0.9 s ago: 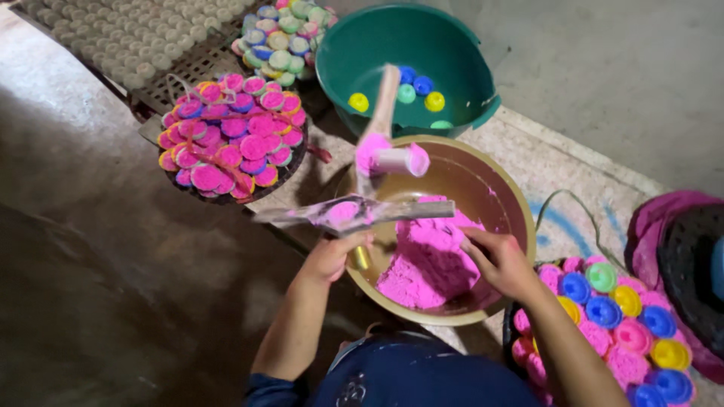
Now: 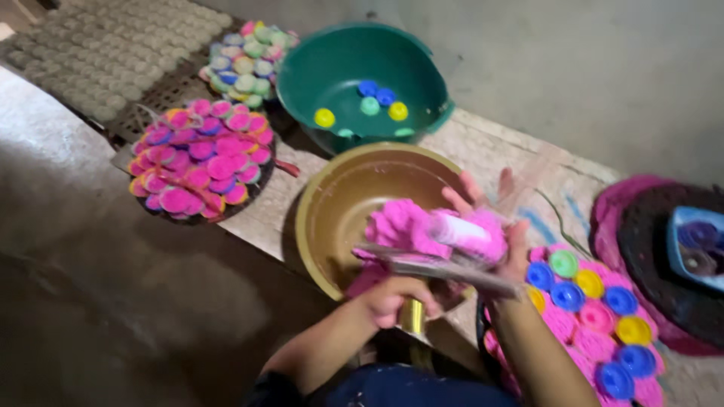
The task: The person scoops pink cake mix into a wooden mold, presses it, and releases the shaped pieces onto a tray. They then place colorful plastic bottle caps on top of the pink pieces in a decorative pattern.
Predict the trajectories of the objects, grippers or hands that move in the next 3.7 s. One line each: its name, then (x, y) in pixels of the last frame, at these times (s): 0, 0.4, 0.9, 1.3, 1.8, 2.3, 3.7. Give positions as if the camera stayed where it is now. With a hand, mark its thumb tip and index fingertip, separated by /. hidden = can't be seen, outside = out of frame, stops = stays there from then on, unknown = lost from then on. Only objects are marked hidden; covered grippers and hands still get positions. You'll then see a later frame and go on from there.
wooden press mold with brass tube: (452, 254) (629, 398) outside outside outside outside outside
round tray of pink cakes with green string handles: (577, 328) (577, 328) (577, 328) (577, 328) (577, 328) (577, 328) (614, 357)
left hand: (427, 297)/(443, 291) (588, 391)/(594, 366) outside (510, 370)/(495, 352) outside outside outside
right hand: (519, 229)/(505, 178) outside outside outside outside (697, 295)/(694, 288) outside/(721, 230)

